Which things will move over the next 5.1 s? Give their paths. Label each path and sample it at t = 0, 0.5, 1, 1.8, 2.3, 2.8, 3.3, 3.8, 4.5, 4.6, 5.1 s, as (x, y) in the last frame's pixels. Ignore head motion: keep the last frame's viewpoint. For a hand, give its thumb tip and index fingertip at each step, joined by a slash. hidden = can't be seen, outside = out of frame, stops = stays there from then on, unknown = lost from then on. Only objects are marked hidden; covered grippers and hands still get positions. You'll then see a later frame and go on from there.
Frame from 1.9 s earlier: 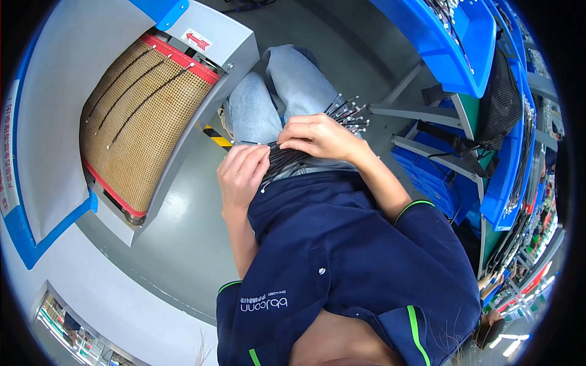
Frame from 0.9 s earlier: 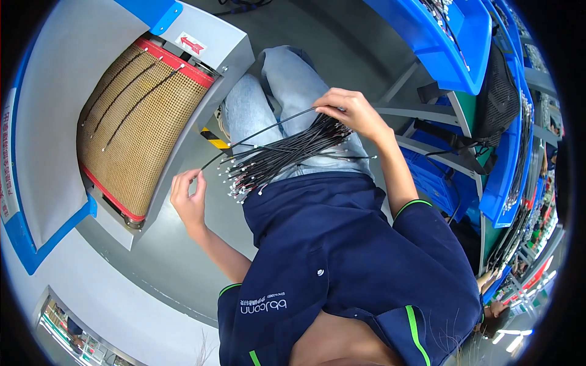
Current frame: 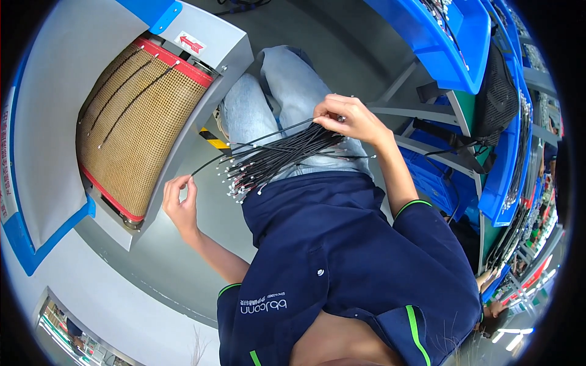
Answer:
black cable with white connectors: (251, 142) (148, 132) (99, 132) (144, 106) stops
black cable with white connectors: hidden hidden hidden hidden (274, 155) (271, 150) (271, 155) (269, 151) (270, 144) (270, 143) (269, 139)
left hand: (190, 178)/(186, 176) (115, 176)/(112, 174) (88, 172)/(86, 171) (240, 159)/(241, 151) (259, 168)/(261, 168) (264, 158)/(260, 153) (265, 157)/(262, 152) (262, 154)/(262, 148) (260, 150)/(259, 147) (258, 149)/(256, 146) (241, 155)/(239, 153)
right hand: (317, 120)/(317, 117) (214, 96)/(214, 91) (144, 96)/(139, 85) (299, 148)/(299, 143) (291, 156)/(284, 149) (284, 152)/(275, 146) (279, 157)/(274, 151) (277, 152)/(273, 146) (284, 145)/(279, 137) (287, 142)/(282, 135) (300, 128)/(300, 122)

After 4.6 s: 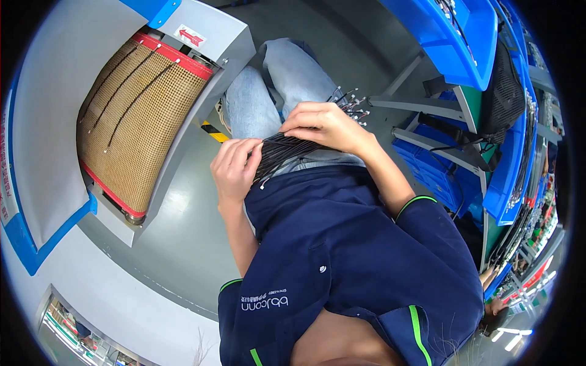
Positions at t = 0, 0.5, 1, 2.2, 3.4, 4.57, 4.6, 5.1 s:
black cable with white connectors: (272, 137) (264, 134) (261, 128) (243, 129) (133, 97) stops
left hand: (259, 143)/(257, 141) (241, 150)/(238, 147) (204, 167)/(202, 165) (158, 173)/(153, 171) (74, 189)/(70, 177) (268, 148)/(267, 142) (269, 148)/(268, 144) (276, 147)/(272, 141)
right hand: (290, 136)/(284, 128) (304, 121)/(303, 114) (335, 103)/(335, 98) (309, 99)/(311, 93) (331, 199)/(340, 178) (294, 144)/(288, 135) stops

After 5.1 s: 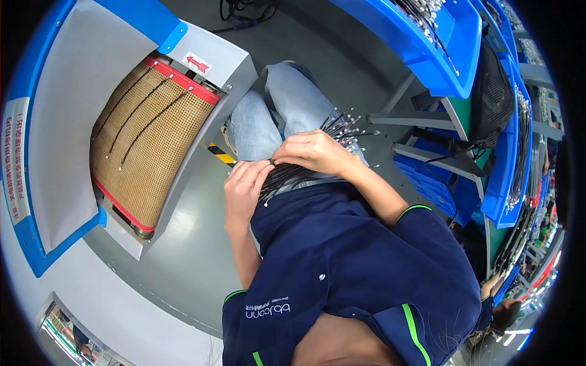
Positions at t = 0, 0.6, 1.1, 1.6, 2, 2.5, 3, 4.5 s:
black cable with white connectors: (273, 162) (274, 158) (275, 155) (276, 137) (277, 139) (276, 141) (177, 148) (148, 131)
left hand: (270, 167)/(267, 162) (265, 164)/(265, 160) (265, 164)/(263, 160) (217, 174)/(215, 172) (212, 178)/(209, 176) (209, 179)/(207, 177) (149, 179)/(145, 177) (253, 171)/(251, 159)
right hand: (282, 163)/(277, 156) (283, 161)/(280, 155) (289, 157)/(283, 151) (330, 120)/(329, 114) (332, 119)/(330, 114) (331, 124)/(332, 120) (251, 116)/(252, 110) (292, 167)/(296, 160)

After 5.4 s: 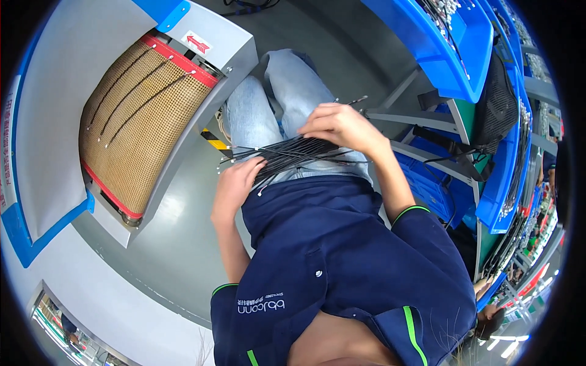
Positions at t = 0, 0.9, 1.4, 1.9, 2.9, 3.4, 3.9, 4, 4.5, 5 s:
black cable with white connectors: (286, 143) (271, 144) (267, 142) (269, 141) (253, 122) (252, 131) (253, 138) (252, 139) (250, 142) (188, 125)
left hand: (259, 164)/(260, 158) (266, 150)/(265, 145) (258, 145)/(257, 141) (257, 144)/(256, 139) (195, 160)/(192, 157) (193, 165)/(190, 162) (189, 171)/(186, 168) (188, 172)/(185, 169) (184, 174)/(182, 171) (130, 168)/(126, 166)
right hand: (310, 134)/(304, 127) (277, 144)/(274, 137) (273, 143)/(269, 135) (277, 140)/(274, 134) (322, 108)/(317, 100) (320, 110)/(322, 106) (322, 118)/(322, 115) (321, 118)/(322, 115) (322, 124)/(323, 118) (239, 104)/(242, 98)

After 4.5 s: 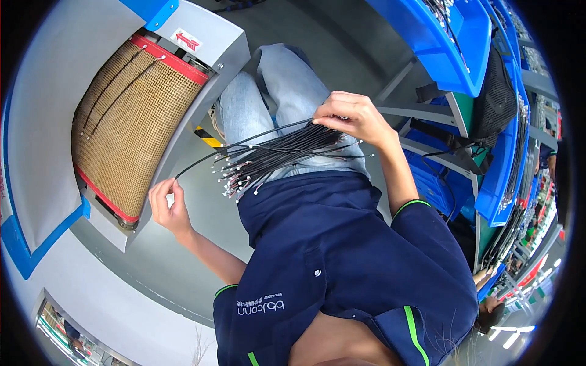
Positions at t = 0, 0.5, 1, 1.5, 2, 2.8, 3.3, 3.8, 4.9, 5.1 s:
black cable with white connectors: (242, 142) (150, 140) (84, 135) (123, 105) stops
black cable with white connectors: hidden hidden hidden hidden hidden (276, 148) (282, 137) (266, 145) (263, 148) (262, 149)
left hand: (174, 180)/(171, 178) (118, 177)/(114, 175) (79, 169)/(77, 167) (106, 160)/(104, 153) (249, 157)/(248, 146) (246, 174)/(245, 167) (237, 170)/(236, 164) (259, 155)/(253, 144) stops
right hand: (318, 122)/(318, 115) (226, 103)/(229, 97) (127, 97)/(124, 87) (277, 163)/(275, 150) (291, 157)/(292, 148) (306, 144)/(303, 139) (334, 121)/(329, 114) (282, 142)/(281, 136) (274, 148)/(269, 142) (274, 149)/(269, 141)

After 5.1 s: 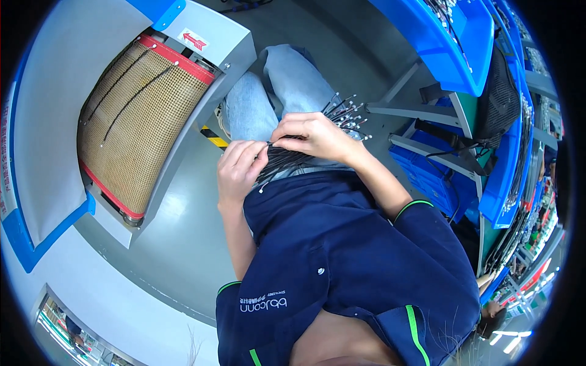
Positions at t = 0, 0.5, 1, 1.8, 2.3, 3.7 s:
black cable with white connectors: (269, 144) (272, 137) (266, 117) (261, 123) (242, 129) (143, 102)
left hand: (263, 148)/(262, 142) (254, 146)/(252, 141) (210, 159)/(208, 156) (199, 166)/(196, 164) (180, 170)/(177, 168) (216, 148)/(217, 140)
right hand: (280, 144)/(275, 136) (291, 133)/(288, 127) (332, 107)/(329, 97) (332, 104)/(332, 100) (313, 111)/(313, 106) (283, 149)/(287, 140)

